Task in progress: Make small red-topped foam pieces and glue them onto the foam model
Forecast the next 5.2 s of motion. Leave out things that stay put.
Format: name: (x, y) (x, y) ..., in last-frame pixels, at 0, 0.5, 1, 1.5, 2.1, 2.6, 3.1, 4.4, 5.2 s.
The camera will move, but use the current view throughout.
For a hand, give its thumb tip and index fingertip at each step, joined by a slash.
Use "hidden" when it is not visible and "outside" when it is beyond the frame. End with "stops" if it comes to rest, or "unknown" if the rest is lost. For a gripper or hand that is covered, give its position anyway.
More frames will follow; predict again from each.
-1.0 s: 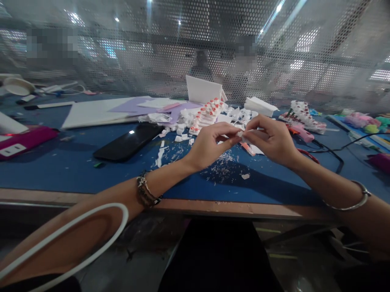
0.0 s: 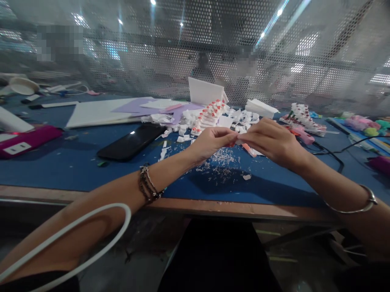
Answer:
small white foam piece: (238, 140) (244, 141) (241, 145) (242, 142) (245, 137) (245, 144) (245, 145) (243, 138) (243, 138)
left hand: (240, 136)/(238, 142) (241, 139)/(240, 143) (242, 141)/(240, 147) (242, 141)/(242, 142) (241, 138)/(245, 134) (240, 139)/(243, 135) (242, 140)/(246, 135) (243, 138)/(249, 133) (241, 137)/(248, 128)
right hand: (249, 145)/(238, 141) (248, 135)/(242, 139) (248, 144)/(241, 146) (242, 141)/(245, 140) (246, 134)/(247, 137) (242, 141)/(248, 140) (241, 141)/(250, 137) (243, 139)/(250, 137) (246, 134)/(248, 136)

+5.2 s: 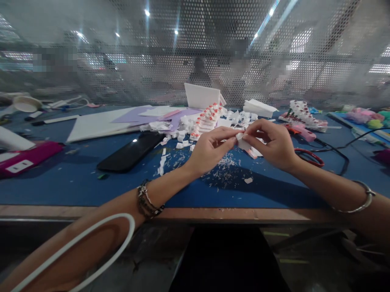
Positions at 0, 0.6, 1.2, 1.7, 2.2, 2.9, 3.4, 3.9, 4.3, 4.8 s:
small white foam piece: (242, 141) (239, 139) (238, 140) (240, 141) (239, 142) (241, 140) (242, 144) (235, 139) (228, 136) (229, 135)
pink hot glue gun: (301, 131) (301, 131) (301, 131) (301, 131) (301, 131) (301, 131) (301, 131) (298, 120) (277, 94) (272, 103)
left hand: (239, 141)/(246, 131) (237, 137)/(241, 136) (242, 147)/(246, 136) (239, 140)/(246, 135) (238, 139)/(240, 136) (241, 144)/(244, 137) (241, 148)/(243, 140) (233, 143)/(237, 136) (226, 135)/(227, 127) (225, 136)/(227, 132)
right hand: (244, 137)/(247, 138) (246, 141)/(239, 139) (243, 142)/(246, 141) (245, 137)/(248, 138) (242, 142)/(247, 140) (241, 140)/(246, 140) (291, 123)/(300, 121) (288, 123)/(295, 125) (271, 117)/(277, 107) (267, 126)/(267, 109)

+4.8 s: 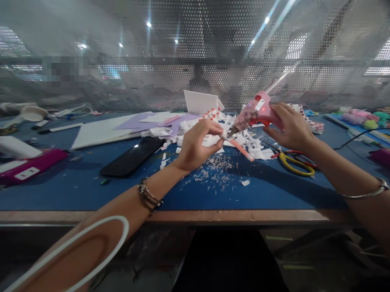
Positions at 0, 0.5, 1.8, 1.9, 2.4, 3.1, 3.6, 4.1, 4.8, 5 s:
small white foam piece: (225, 140) (225, 140) (227, 139) (228, 141) (235, 145) stops
pink hot glue gun: (256, 112) (256, 113) (288, 131) (295, 134) stops
left hand: (222, 140)/(223, 136) (221, 138)/(221, 137) (225, 143)/(223, 136) (227, 145)/(225, 138) (236, 150)/(233, 144) (236, 152)/(236, 146) (235, 152)/(237, 148) (236, 153)/(237, 133) stops
right hand: (262, 130)/(262, 114) (264, 128)/(264, 114) (284, 128)/(296, 128) (277, 123)/(282, 121) (243, 148)/(243, 145) (242, 147)/(243, 147) (242, 148)/(244, 149) (239, 149)/(242, 147) (240, 147)/(238, 143) (237, 152)/(240, 145)

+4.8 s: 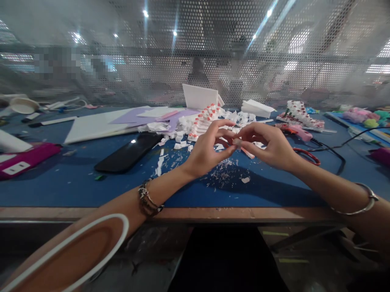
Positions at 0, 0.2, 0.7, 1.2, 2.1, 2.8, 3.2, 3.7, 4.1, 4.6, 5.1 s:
right hand: (241, 143)/(239, 140) (238, 149)/(240, 142) (241, 142)/(241, 142) (249, 130)/(247, 137) (245, 138)/(243, 142) (244, 137)/(253, 151) (244, 139)/(245, 142) (249, 128)/(259, 143) (244, 135)/(251, 147) (243, 142)/(247, 142) (243, 140)/(255, 150)

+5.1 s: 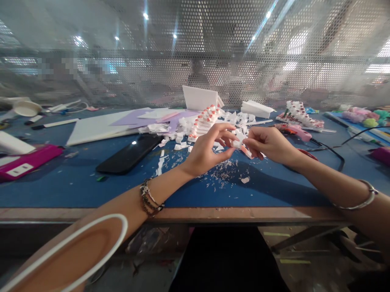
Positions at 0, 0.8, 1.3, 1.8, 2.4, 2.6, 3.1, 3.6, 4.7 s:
left hand: (235, 150)/(235, 130) (235, 151)/(236, 135) (234, 148)/(232, 129) (232, 147)/(231, 129) (231, 146)/(230, 128) (231, 146)/(230, 128) (231, 146)/(230, 127) (230, 145)/(229, 127) (236, 145)/(237, 139)
right hand: (243, 140)/(254, 150) (239, 144)/(234, 154) (243, 140)/(248, 146) (241, 147)/(245, 150) (244, 141)/(245, 150) (243, 146)/(243, 153) (244, 140)/(252, 153) (244, 150)/(250, 152) (236, 152)/(235, 142)

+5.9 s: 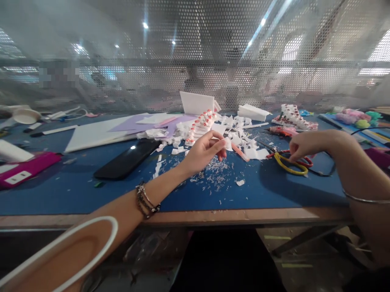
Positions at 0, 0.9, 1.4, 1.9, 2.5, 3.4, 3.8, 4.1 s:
small white foam piece: (227, 144) (220, 130) (216, 129) (217, 129) (217, 130) stops
scissors with yellow and red handles: (288, 162) (257, 131) (248, 146) (243, 151) stops
left hand: (226, 143)/(224, 143) (218, 132)/(220, 134) (210, 126)/(214, 131) (211, 126)/(214, 131) (221, 132)/(219, 134) (220, 134)/(216, 134) stops
right hand: (279, 148)/(290, 151) (255, 133)/(264, 138) (241, 160)/(248, 148) (235, 165)/(243, 149) (234, 160)/(246, 158) (233, 162)/(244, 160) (231, 159)/(248, 161) (233, 156)/(251, 162)

